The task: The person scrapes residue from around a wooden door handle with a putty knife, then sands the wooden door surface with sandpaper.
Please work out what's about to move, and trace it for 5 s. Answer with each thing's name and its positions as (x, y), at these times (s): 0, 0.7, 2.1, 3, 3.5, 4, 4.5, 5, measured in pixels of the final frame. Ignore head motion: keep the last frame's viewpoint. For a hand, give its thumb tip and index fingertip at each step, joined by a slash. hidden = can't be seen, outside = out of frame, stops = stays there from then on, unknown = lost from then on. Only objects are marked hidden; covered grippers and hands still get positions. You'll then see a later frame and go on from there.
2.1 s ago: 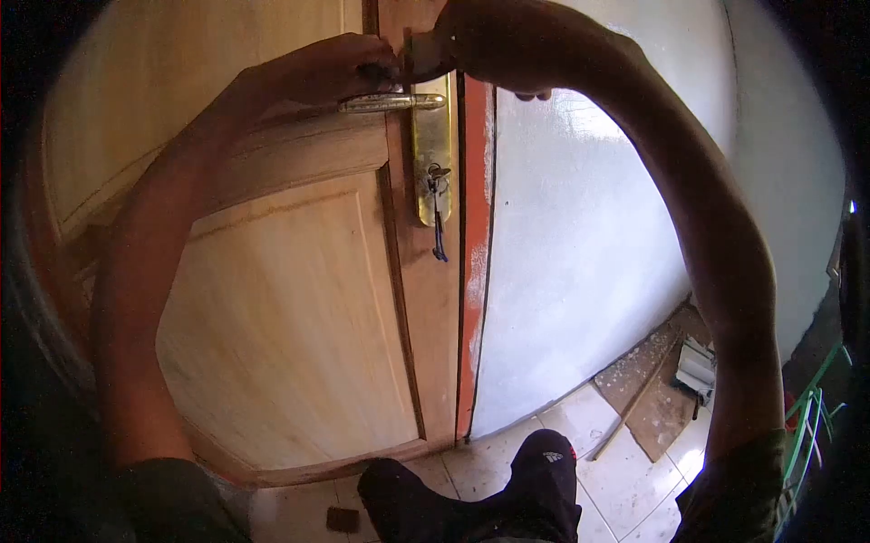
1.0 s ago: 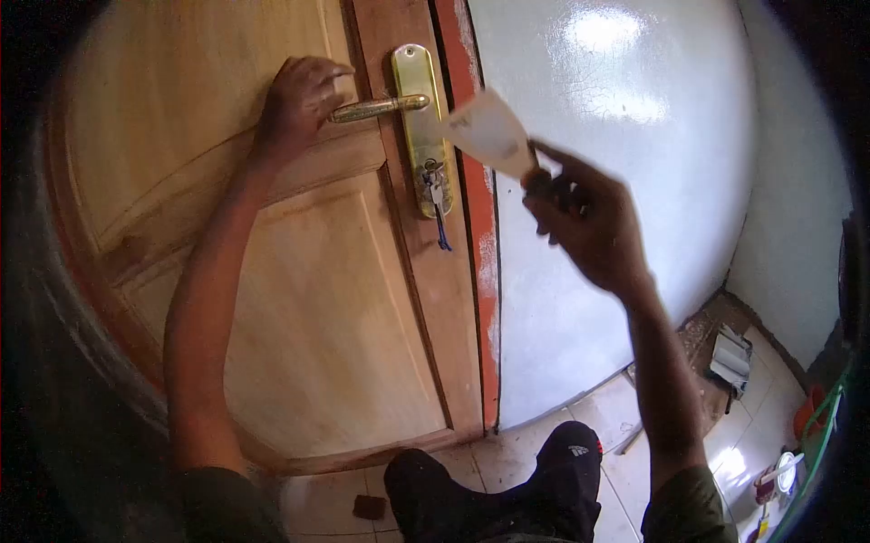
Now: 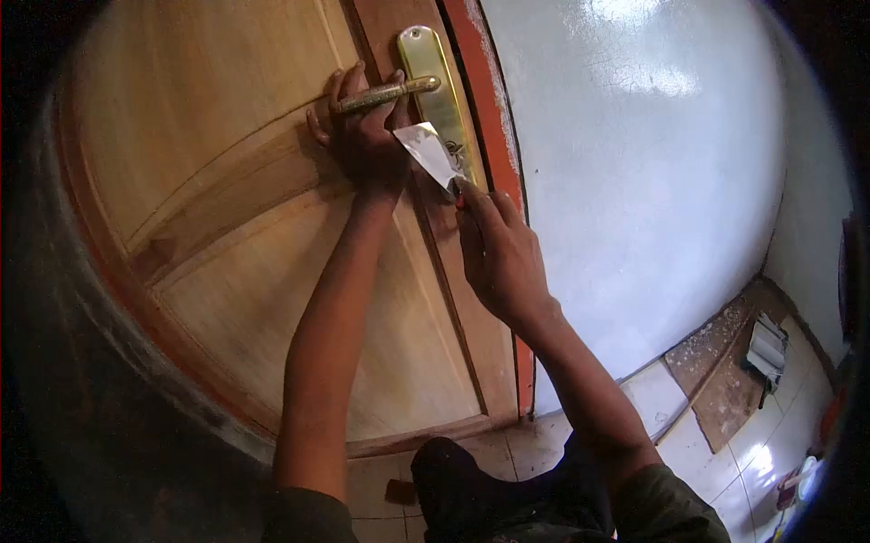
metal putty knife with red handle: (440, 166) (431, 174) (518, 345) (513, 413) (508, 418) (504, 422) (503, 425) (496, 427)
left hand: (409, 96)/(399, 78) (404, 134)/(393, 114) (388, 36)/(399, 20) (391, 35)/(391, 26) (391, 26)/(386, 16) (395, 34)/(379, 30) stops
right hand: (470, 223)/(465, 184) (462, 223)/(453, 187) (529, 370)/(524, 363) (521, 430)/(519, 425) (517, 437)/(516, 431) (512, 440)/(510, 433) (512, 441)/(511, 439) (504, 440)/(504, 438)

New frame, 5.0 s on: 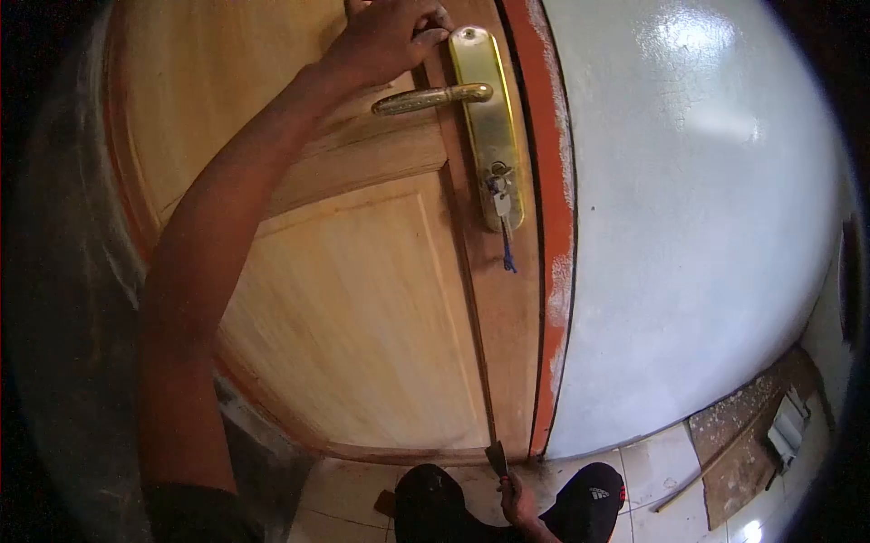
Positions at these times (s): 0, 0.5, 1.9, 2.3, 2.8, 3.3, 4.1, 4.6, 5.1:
metal putty knife with red handle: (500, 467) (495, 467) (471, 1) (487, 3) (503, 28) outside (504, 19) (528, 17) (556, 40)
left hand: (440, 33)/(436, 29) (441, 34)/(436, 17) (441, 42)/(420, 21) (427, 44)/(430, 17) (438, 43)/(434, 22) stops
right hand: (505, 482)/(505, 480) (498, 483)/(498, 477) outside outside (540, 28)/(529, 18) outside (542, 15)/(522, 7) (568, 12)/(554, 2) (597, 36)/(584, 27)

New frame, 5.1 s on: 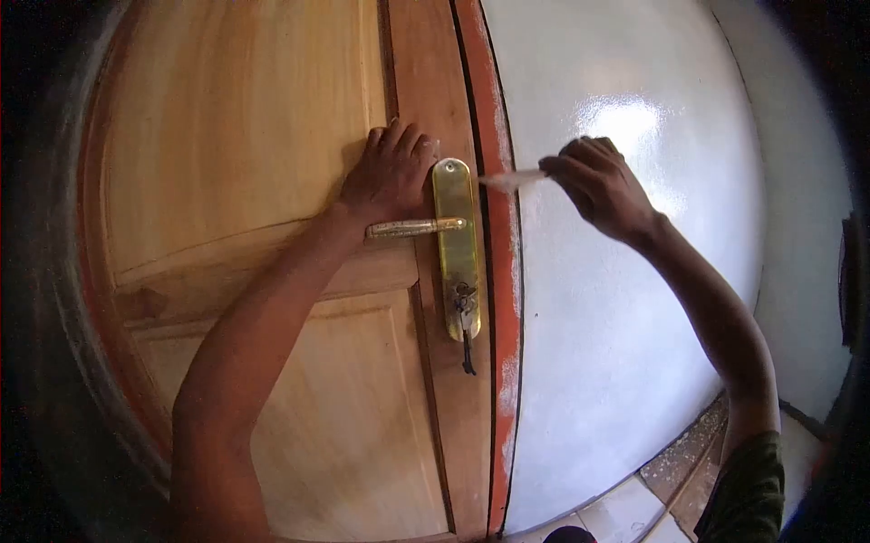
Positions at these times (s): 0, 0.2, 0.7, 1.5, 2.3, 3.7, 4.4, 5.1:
metal putty knife with red handle: (522, 178) (542, 223) (581, 301) (589, 326) (575, 391) (498, 539) outside outside
left hand: (427, 160)/(424, 147) (415, 141)/(413, 132) (427, 163)/(429, 157) (426, 162)/(421, 152) (427, 171)/(427, 164) (308, 530)/(304, 529) outside outside
right hand: (555, 175)/(545, 167) (565, 218)/(557, 208) (596, 291)/(591, 280) (601, 313)/(598, 304) (589, 383)/(583, 376) outside outside outside

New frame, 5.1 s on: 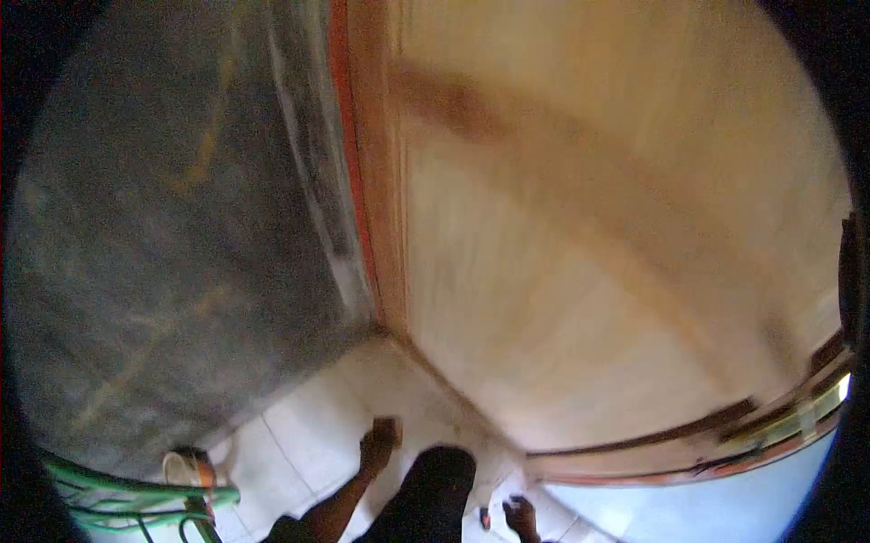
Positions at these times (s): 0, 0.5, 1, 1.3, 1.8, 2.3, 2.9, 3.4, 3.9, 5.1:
brown piece of sandpaper: (387, 430) (496, 486) (709, 527) hidden (625, 138) (410, 140) (583, 98) (564, 112) (541, 122) (667, 154)
left hand: (397, 437)/(395, 426) (486, 371)/(486, 358) (769, 282)/(691, 337) outside (390, 411)/(520, 316) (363, 163)/(407, 200) (255, 415)/(280, 416) (235, 475)/(247, 474) (327, 326)/(345, 320) (652, 332)/(643, 320)
right hand: (500, 505)/(508, 499) (548, 538)/(556, 495) unknown

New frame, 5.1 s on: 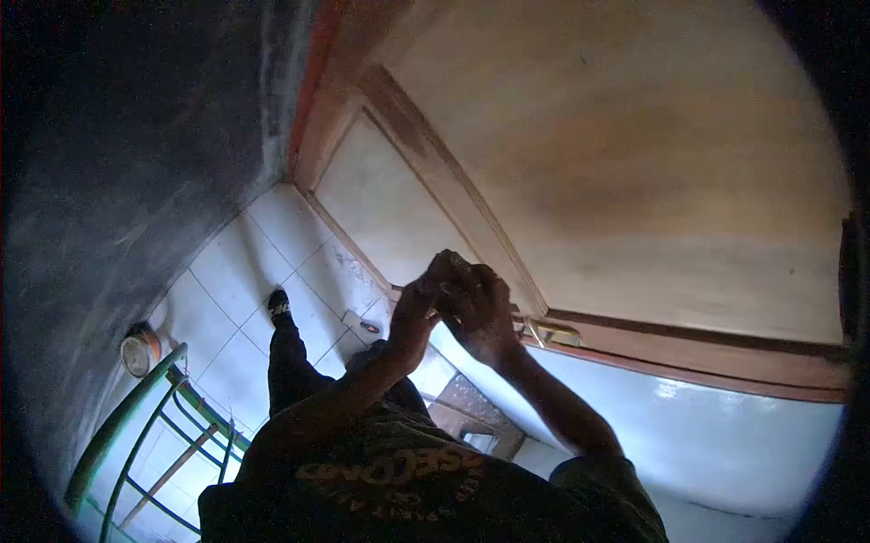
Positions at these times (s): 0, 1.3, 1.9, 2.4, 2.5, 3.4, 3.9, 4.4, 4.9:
brown piece of sandpaper: (449, 265) (392, 142) (436, 179) (432, 167) (371, 108) (342, 74) (369, 92) (370, 85) (330, 66)
left hand: (435, 288)/(442, 275) (423, 163)/(395, 150) (433, 165)/(406, 156) (416, 142)/(386, 134) (393, 107)/(363, 96) (375, 82)/(348, 66) (382, 94)/(360, 77) (380, 83)/(358, 68) (354, 71)/(334, 58)
right hand: (448, 307)/(444, 277) (678, 279)/(710, 290) (673, 265)/(704, 269) (683, 272)/(711, 276) (682, 276)/(712, 278) (671, 266)/(702, 258) (669, 262)/(700, 256) (668, 264)/(698, 258) (667, 265)/(698, 263)

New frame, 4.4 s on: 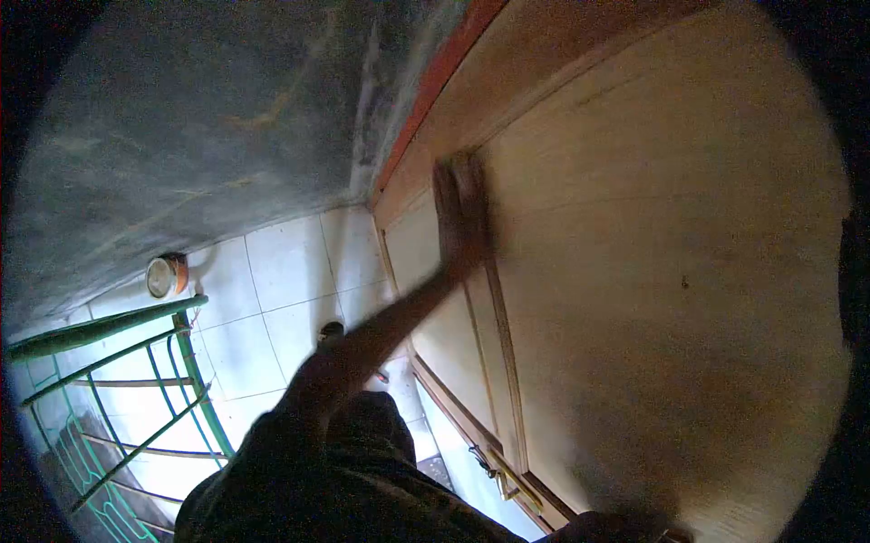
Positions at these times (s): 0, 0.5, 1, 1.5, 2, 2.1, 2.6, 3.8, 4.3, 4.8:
brown piece of sandpaper: (461, 174) (434, 130) (442, 144) (453, 191) (474, 248) (475, 251) (470, 231) (500, 338) (510, 380) (513, 420)
left hand: (471, 177)/(457, 148) (456, 147)/(442, 123) (465, 171)/(448, 143) (469, 215)/(452, 186) (485, 243)/(463, 215) (488, 248)/(462, 220) (476, 249)/(469, 226) (497, 346)/(510, 338) (501, 379)/(515, 389) (496, 403)/(510, 431)
right hand: (657, 503)/(690, 509) (656, 503)/(687, 512) (644, 498)/(680, 501) (645, 497)/(680, 503) (646, 498)/(680, 506) (646, 499)/(680, 507) (643, 507)/(675, 516) (405, 429)/(422, 437) (382, 372)/(399, 375) (380, 371)/(398, 371)

